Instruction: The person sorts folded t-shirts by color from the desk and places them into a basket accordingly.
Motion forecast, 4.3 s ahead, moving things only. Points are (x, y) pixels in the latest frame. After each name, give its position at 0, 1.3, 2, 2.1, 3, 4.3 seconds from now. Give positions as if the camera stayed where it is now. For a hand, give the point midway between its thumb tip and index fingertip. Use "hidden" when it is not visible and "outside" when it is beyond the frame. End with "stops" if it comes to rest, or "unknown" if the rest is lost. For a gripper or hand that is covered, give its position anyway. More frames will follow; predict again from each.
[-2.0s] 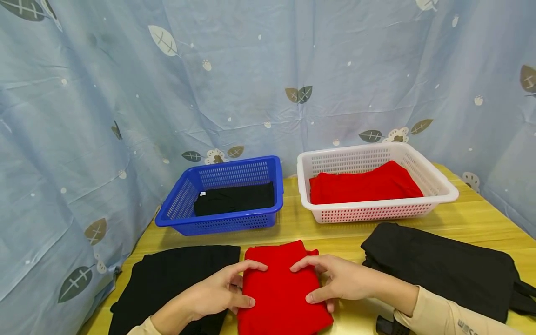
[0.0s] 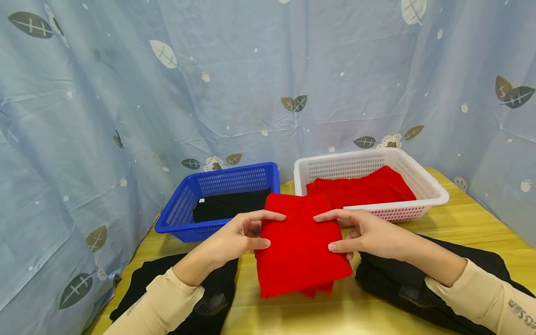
folded red t-shirt: (301, 243) (329, 188) (345, 161) (349, 157) (351, 176) (346, 188)
left hand: (274, 231) (305, 174) (325, 148) (330, 142) (334, 171) (324, 184)
right hand: (321, 234) (348, 181) (363, 149) (367, 143) (364, 168) (377, 179)

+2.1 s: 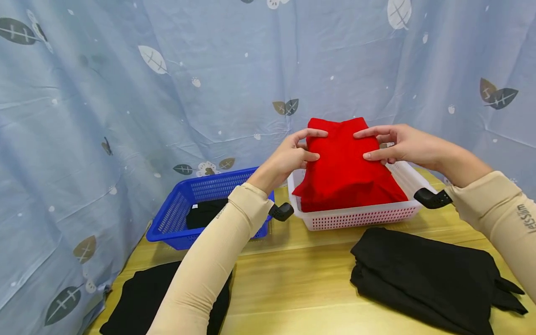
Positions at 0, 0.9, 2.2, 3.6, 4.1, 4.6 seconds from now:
folded red t-shirt: (341, 160) (343, 178) (338, 190) stops
left hand: (322, 145) (326, 173) (317, 187) (368, 245) (373, 263) (363, 270)
right hand: (358, 146) (356, 170) (369, 181) (448, 233) unknown

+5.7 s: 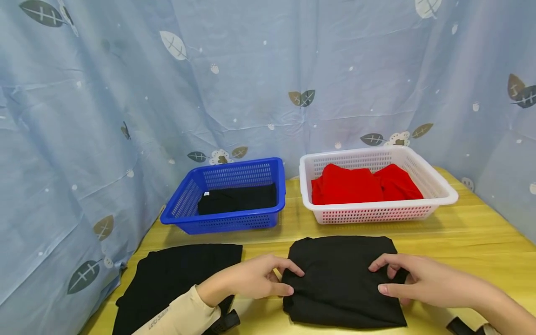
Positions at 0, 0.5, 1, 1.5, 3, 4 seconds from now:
folded black t-shirt: (343, 280) (325, 283) (326, 282) (326, 285) (277, 238) (232, 189)
left hand: (296, 287) (281, 278) (287, 272) (294, 279) (247, 232) (207, 182)
right hand: (378, 281) (364, 272) (365, 262) (351, 280) (307, 231) (256, 180)

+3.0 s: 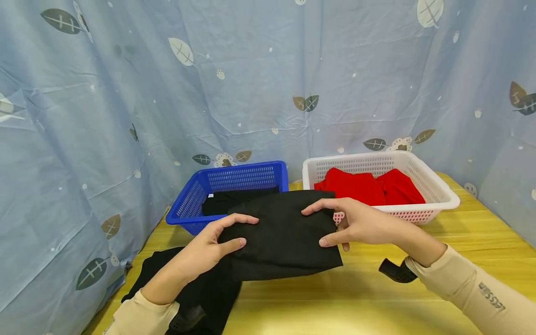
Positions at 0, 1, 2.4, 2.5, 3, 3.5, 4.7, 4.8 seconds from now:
folded black t-shirt: (281, 234) (237, 187) (240, 198) stops
folded black t-shirt: (197, 293) (197, 293) (197, 293) (197, 293) (197, 293) (197, 293) (197, 293) (195, 275)
left hand: (251, 230) (212, 182) (207, 192) (207, 191) (210, 192) (202, 208) (159, 260) (159, 262)
right hand: (310, 230) (260, 180) (251, 186) (251, 186) (243, 187) (239, 211) (237, 262) (236, 263)

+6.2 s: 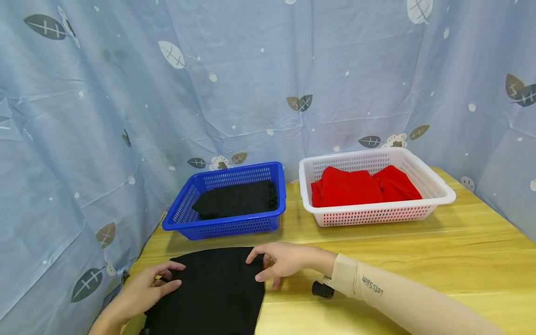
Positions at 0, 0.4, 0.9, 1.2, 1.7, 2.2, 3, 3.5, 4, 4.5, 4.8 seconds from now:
folded black t-shirt: (210, 290) (232, 289) (230, 289) (233, 289) (234, 289) (234, 286) (233, 288) (235, 288) (235, 285) (231, 274) (226, 268)
left hand: (182, 274) (192, 276) (192, 273) (201, 280) (207, 284) (201, 277) (204, 280) (207, 281) (207, 279) (198, 265) (193, 255)
right hand: (250, 273) (268, 268) (266, 274) (257, 280) (259, 281) (260, 279) (260, 279) (259, 279) (260, 275) (258, 262) (258, 256)

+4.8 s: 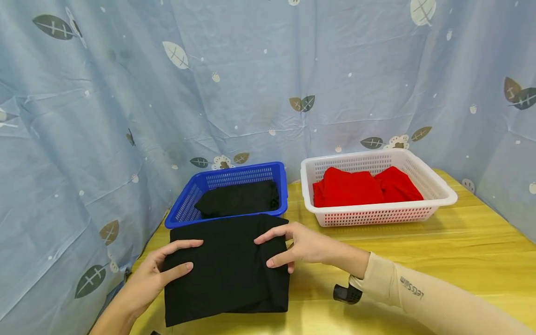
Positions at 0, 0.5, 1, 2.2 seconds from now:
folded black t-shirt: (228, 266) (227, 251) (226, 216) (230, 182)
left hand: (195, 253) (191, 242) (191, 209) (203, 174)
right hand: (260, 254) (261, 238) (259, 207) (250, 172)

